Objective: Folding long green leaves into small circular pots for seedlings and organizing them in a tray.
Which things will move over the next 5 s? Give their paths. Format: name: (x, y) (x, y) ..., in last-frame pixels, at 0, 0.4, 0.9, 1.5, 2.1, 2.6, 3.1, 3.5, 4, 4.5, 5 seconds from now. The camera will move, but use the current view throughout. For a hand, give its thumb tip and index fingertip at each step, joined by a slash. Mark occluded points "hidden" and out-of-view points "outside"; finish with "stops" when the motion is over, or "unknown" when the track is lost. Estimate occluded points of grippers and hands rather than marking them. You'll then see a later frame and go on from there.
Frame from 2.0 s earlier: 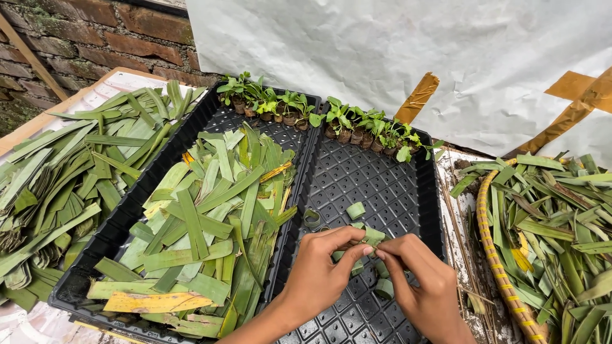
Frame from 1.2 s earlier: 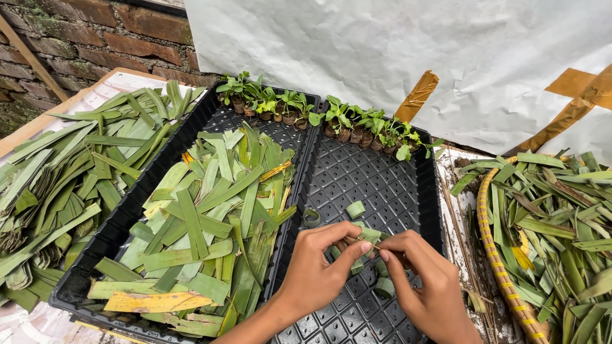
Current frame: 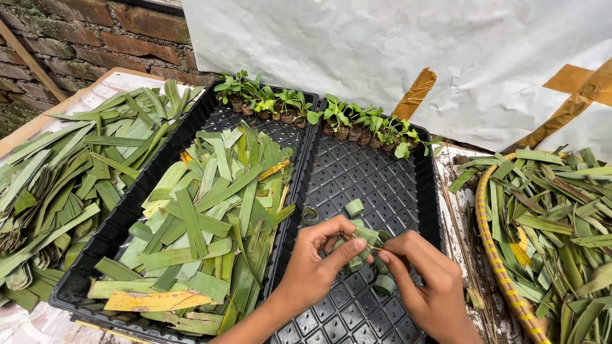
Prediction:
small rolled green leaf pot: (366, 236) (361, 236) (376, 258) (368, 242) (375, 235) (375, 238) (372, 243) (375, 245) (374, 245) (365, 254) (356, 263)
thin wooden stick: (381, 249) (478, 301) (458, 256) (435, 246) (412, 236) (410, 238) (428, 245) (444, 252) (466, 260) (475, 257) (463, 278)
left hand: (367, 240)/(362, 250) (354, 248)/(350, 263) (375, 264)/(364, 271) (363, 260)/(362, 262) (368, 242)/(372, 244) (373, 247)/(382, 242) (365, 245)/(368, 251) (369, 248)/(377, 255) (367, 248)/(367, 254) (361, 261)/(363, 251) (358, 274)/(364, 256)
right hand: (384, 254)/(382, 261) (382, 251)/(386, 254) (400, 265)/(394, 276) (377, 259)/(375, 290) (396, 246)/(392, 251) (384, 249)/(383, 251) (381, 258)/(382, 253) (387, 252)/(386, 258) (388, 249)/(394, 251) (401, 254)/(404, 262) (422, 280)/(420, 277)

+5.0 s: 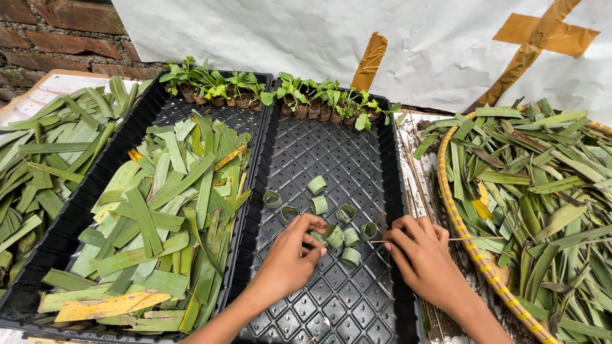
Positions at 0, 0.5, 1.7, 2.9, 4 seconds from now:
small rolled green leaf pot: (318, 239) (299, 236) hidden hidden hidden
green leaf strip: (185, 178) (185, 178) (175, 178) (241, 221) (313, 244)
left hand: (322, 250)/(327, 231) (310, 247)/(312, 241) (168, 226)/(173, 221) (245, 233)/(245, 237) (319, 235)/(323, 235)
right hand: (387, 247)/(386, 244) (385, 242)/(387, 233) (182, 190)/(179, 176) (252, 208)/(243, 177) (332, 236)/(323, 231)

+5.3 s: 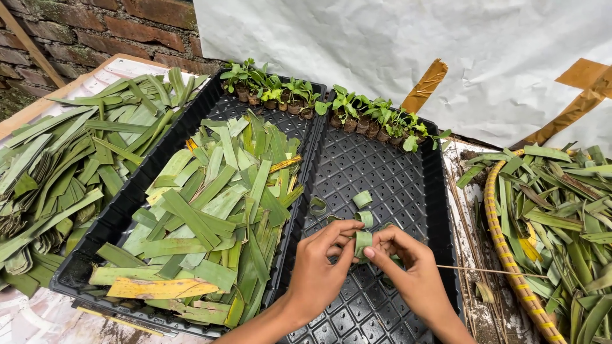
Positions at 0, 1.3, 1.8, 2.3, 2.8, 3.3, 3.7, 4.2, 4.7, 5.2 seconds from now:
thin wooden stick: (473, 269) (468, 272) (481, 294) hidden hidden hidden hidden (460, 303) (449, 308) (447, 322)
green leaf strip: (363, 244) (385, 247) (384, 243) (377, 235) (377, 235) (378, 241) (373, 233) (369, 239) (370, 245) (372, 248)
left hand: (358, 243)/(364, 226) (385, 254)/(389, 249) (383, 249)/(383, 247) (373, 244)/(378, 242) (373, 246)/(377, 241) (375, 248)/(377, 248) (372, 245)/(373, 239) (368, 254)/(373, 259) (365, 259)/(374, 265) (365, 261)/(374, 269)
right hand: (366, 251)/(368, 251) (425, 270)/(432, 261) (407, 263)/(398, 254) (384, 249)/(388, 241) (384, 245)/(383, 249) (386, 258)/(391, 251) (389, 254)/(382, 246) (387, 258)/(378, 252) (383, 261)/(377, 265) (388, 264)/(383, 275)

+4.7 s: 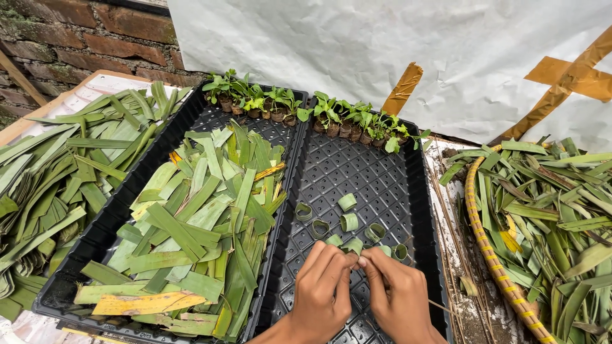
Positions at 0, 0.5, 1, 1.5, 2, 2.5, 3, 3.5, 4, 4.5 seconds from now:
thin wooden stick: (435, 304) (435, 319) (416, 294) (397, 270) (379, 245) (459, 284) (370, 249) hidden hidden hidden
green leaf strip: (352, 247) (355, 250) (357, 241) (358, 244) (360, 229) (363, 234) (357, 244) (354, 245) (358, 246) (360, 245)
left hand: (346, 261)/(355, 266) (346, 262)/(355, 270) (349, 253)/(355, 257) (350, 255)/(357, 263) (350, 232)/(357, 234) (354, 236)/(362, 238) (353, 239)/(358, 247) (352, 239)/(355, 249) (355, 240)/(357, 251) (357, 240)/(365, 246)
right hand: (366, 261)/(361, 265) (371, 264)/(368, 275) (370, 260)/(361, 262) (367, 261)/(365, 277) (371, 252)/(367, 247) (377, 251)/(369, 247) (374, 254)/(367, 256) (371, 257)/(367, 253) (373, 257)/(373, 251) (375, 250)/(368, 248)

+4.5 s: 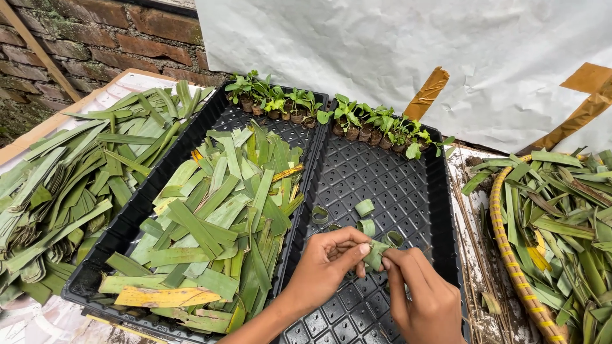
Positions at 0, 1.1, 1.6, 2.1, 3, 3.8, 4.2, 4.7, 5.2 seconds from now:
thin wooden stick: hidden hidden (380, 255) (478, 278) (483, 312) (441, 276) (422, 260) (409, 259) (405, 255)
green leaf strip: (376, 254) (374, 247) (371, 243) (376, 251) (374, 247) (386, 259) (382, 256) (376, 256) (372, 254)
left hand: (373, 249)/(381, 255) (372, 254)/(370, 257) (369, 246)/(370, 257) (379, 254)/(375, 259) (376, 257)/(368, 265) (388, 267)/(384, 244) (381, 259)/(380, 248) (373, 258)/(369, 249) (364, 253)/(355, 263)
right hand: (391, 260)/(384, 257) (378, 258)/(378, 268) (384, 262)/(381, 266) (392, 259)/(408, 268) (395, 269)/(386, 257) (398, 272)/(389, 249) (392, 268)/(388, 256) (384, 266)/(384, 260) (378, 269)/(375, 259)

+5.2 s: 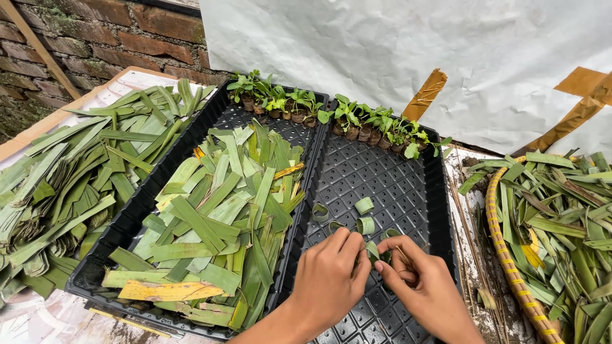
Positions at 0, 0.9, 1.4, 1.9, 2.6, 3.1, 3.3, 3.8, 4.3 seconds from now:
thin wooden stick: (402, 250) (390, 241) (462, 261) (484, 265) (479, 266) stops
green leaf strip: (372, 250) (333, 247) (313, 245) (313, 245) hidden hidden hidden hidden hidden
left hand: (364, 250)/(356, 258) (338, 257)/(337, 245) (386, 256)/(369, 242) (385, 262)/(372, 255) (215, 207)/(208, 194) (204, 223)/(209, 206) (199, 231)/(206, 213) (207, 205)/(209, 206) (217, 192)/(217, 192)
right hand: (378, 265)/(375, 256) (394, 262)/(388, 264) (443, 266)/(441, 250) (438, 275)/(443, 254) (262, 218)/(263, 213) (234, 187)/(235, 178) (229, 189)/(229, 185) (228, 178)/(226, 176) (245, 188)/(241, 184)

